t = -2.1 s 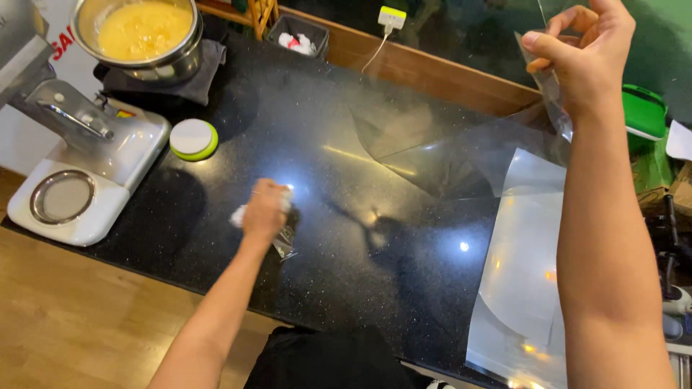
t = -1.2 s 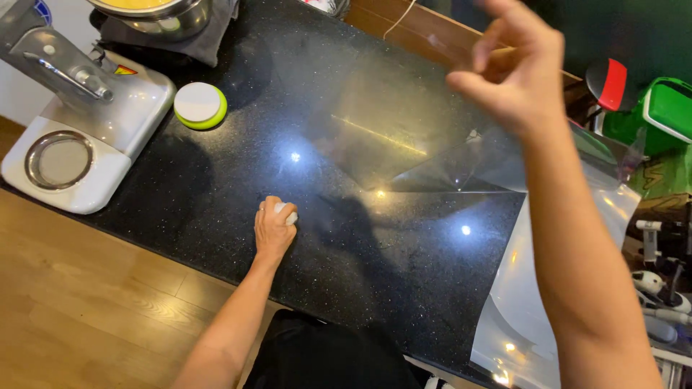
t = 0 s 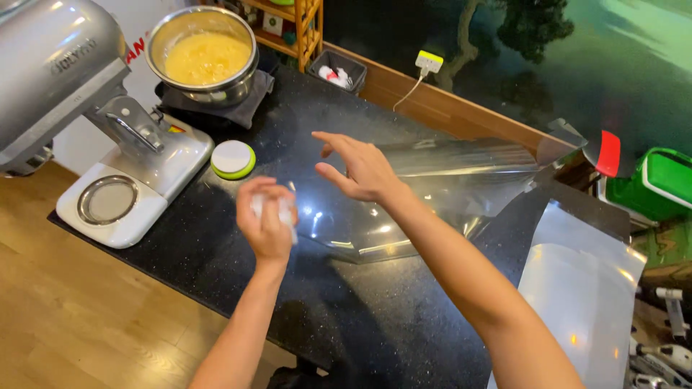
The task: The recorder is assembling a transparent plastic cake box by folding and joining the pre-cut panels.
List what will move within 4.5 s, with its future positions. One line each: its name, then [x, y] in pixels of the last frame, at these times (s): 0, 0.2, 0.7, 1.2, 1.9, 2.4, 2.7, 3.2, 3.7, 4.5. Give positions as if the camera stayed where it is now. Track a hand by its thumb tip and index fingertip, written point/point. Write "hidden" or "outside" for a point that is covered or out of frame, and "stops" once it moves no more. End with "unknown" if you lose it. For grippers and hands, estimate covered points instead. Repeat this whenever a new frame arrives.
crumpled white plastic film wad: [277, 211] [292, 173] [330, 153] [364, 131] [359, 35] [336, 75] stops
clear plastic cake box panel: [416, 194] [421, 197] [421, 197] [432, 197] [421, 193] [416, 197] [411, 206] [417, 202] [406, 212] [445, 230]
left hand: [276, 197]/[269, 181] [278, 149]/[270, 144] [316, 128]/[330, 124] [340, 133]/[334, 144] [347, 152]/[336, 160] [346, 153]/[336, 155] [347, 156]/[338, 156] [348, 149]/[335, 155] [356, 188]/[352, 172] [420, 204]/[413, 199]
right hand: [318, 172]/[315, 137] [319, 190]/[320, 130] [337, 163]/[330, 122] [371, 114]/[373, 114] [440, 13]/outside [559, 102]/[568, 98] [562, 131]/[581, 132] [558, 132]/[593, 131] [474, 180]/[534, 198] [490, 186]/[542, 169]

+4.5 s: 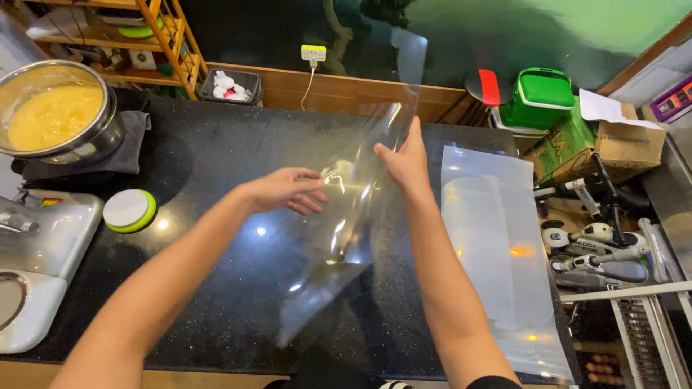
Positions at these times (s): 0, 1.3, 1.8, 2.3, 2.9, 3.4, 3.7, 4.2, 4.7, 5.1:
clear plastic cake box panel: [351, 200] [336, 183] [339, 186] [341, 184] [343, 185] [339, 184] [341, 183] [335, 182] stops
left hand: [320, 185]/[319, 182] [323, 204]/[321, 205] [357, 210]/[362, 202] [374, 210]/[383, 209] [385, 205]/[390, 202] [379, 204]/[387, 196] [373, 204]/[378, 209] [358, 211]/[374, 223] [352, 212]/[364, 219] [359, 213]/[367, 221]
right hand: [378, 146]/[416, 116] [428, 243]/[428, 226] [397, 220]/[399, 203] [391, 215]/[392, 203] [393, 214]/[394, 205] [390, 218]/[387, 198] [390, 218]/[375, 198] [368, 230]/[372, 211] [371, 229]/[367, 215] [374, 219]/[376, 209]

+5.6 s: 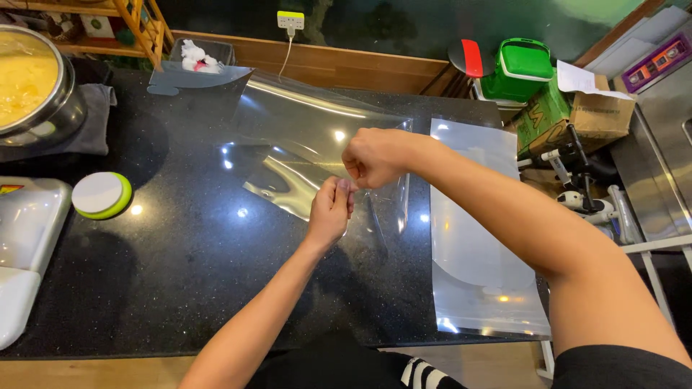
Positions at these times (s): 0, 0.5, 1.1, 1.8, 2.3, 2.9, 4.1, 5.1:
clear plastic cake box panel: [319, 146] [316, 142] [325, 151] [336, 168] [339, 160] [340, 174] [359, 179] [359, 179]
left hand: [345, 181]/[355, 191] [344, 180]/[351, 191] [350, 180]/[346, 187] [161, 153]/[221, 154] [206, 149]/[223, 153] [206, 182]/[166, 172] [311, 196]/[313, 183] [309, 193]/[314, 184]
right hand: [357, 185]/[367, 176] [355, 191]/[366, 179] [342, 210]/[348, 242] [414, 162]/[409, 170] [370, 163]/[359, 164] [330, 177]/[330, 159] [305, 190]/[305, 182] [314, 187]/[307, 177]

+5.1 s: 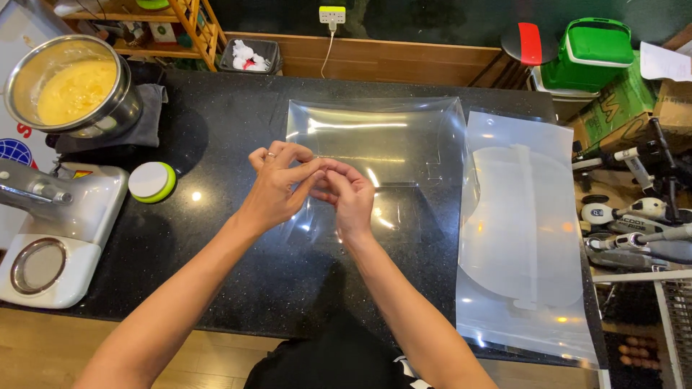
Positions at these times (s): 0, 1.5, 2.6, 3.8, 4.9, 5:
clear plastic cake box panel: [373, 164] [370, 163] [365, 168] [360, 168] [360, 165] [355, 163]
left hand: [320, 176]/[326, 167] [323, 182]/[326, 170] [322, 183]/[319, 169] [326, 170]/[321, 164] [317, 140]/[310, 125] [257, 112]/[246, 111]
right hand: [329, 171]/[323, 162] [337, 178]/[328, 183] [334, 179]/[322, 179] [333, 167]/[312, 175] [337, 147]/[325, 148] [338, 136]/[328, 138]

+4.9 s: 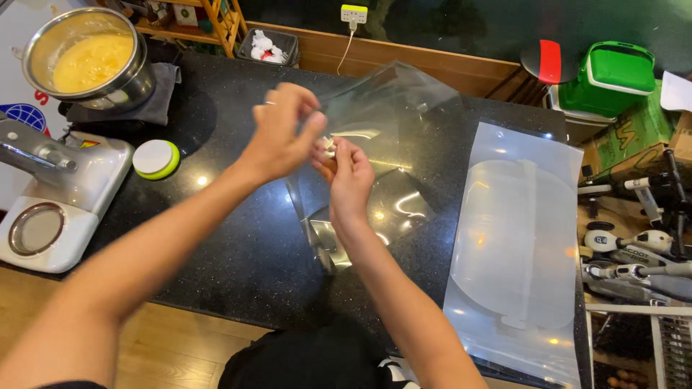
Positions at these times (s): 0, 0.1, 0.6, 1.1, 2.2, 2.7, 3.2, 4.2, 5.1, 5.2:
clear plastic cake box panel: [368, 162] [363, 160] [298, 118] [339, 137] [370, 146] [362, 138] [358, 139] [360, 136] stops
left hand: [328, 132]/[322, 117] [272, 98]/[261, 96] [202, 215]/[268, 225] [244, 145]/[248, 146] [381, 182]/[365, 142] [393, 187]/[393, 169] [403, 178]/[409, 173] [401, 181]/[409, 170] [398, 186]/[401, 195] [398, 186]/[402, 195]
right hand: [346, 142]/[335, 142] [348, 131]/[338, 132] [344, 72]/[326, 57] [422, 187]/[429, 181] [451, 212]/[460, 212] [438, 199]/[466, 177] [410, 178]/[413, 170] [404, 191]/[402, 168] [402, 186]/[399, 170] [401, 188]/[399, 173]

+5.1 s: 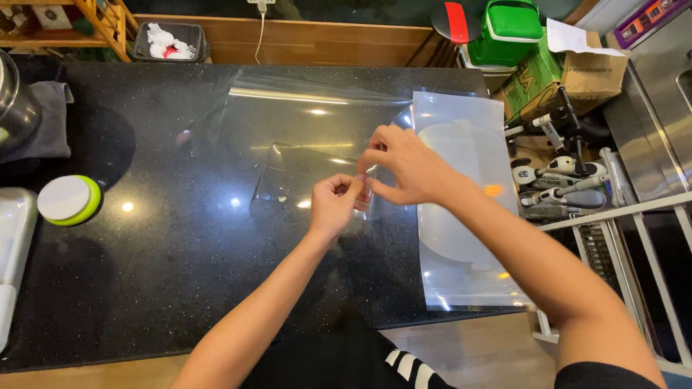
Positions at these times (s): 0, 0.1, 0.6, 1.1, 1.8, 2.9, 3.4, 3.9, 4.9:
clear plastic cake box panel: [319, 135] [320, 136] [314, 134] [316, 135] [317, 135] [329, 142] [330, 142] [334, 147] [338, 140]
left hand: [362, 177]/[365, 186] [362, 178]/[367, 186] [353, 175]/[364, 183] [351, 175]/[360, 186] [353, 175]/[361, 183] [210, 172]/[178, 145] [220, 146]/[210, 143] [190, 141]/[188, 135] [284, 162]/[282, 148]
right hand: [371, 181]/[365, 165] [371, 183]/[366, 168] [361, 181]/[366, 168] [361, 180]/[365, 166] [371, 178]/[375, 161] [431, 177]/[391, 176] [360, 168]/[341, 163] [311, 160]/[305, 147] [291, 159]/[286, 149]

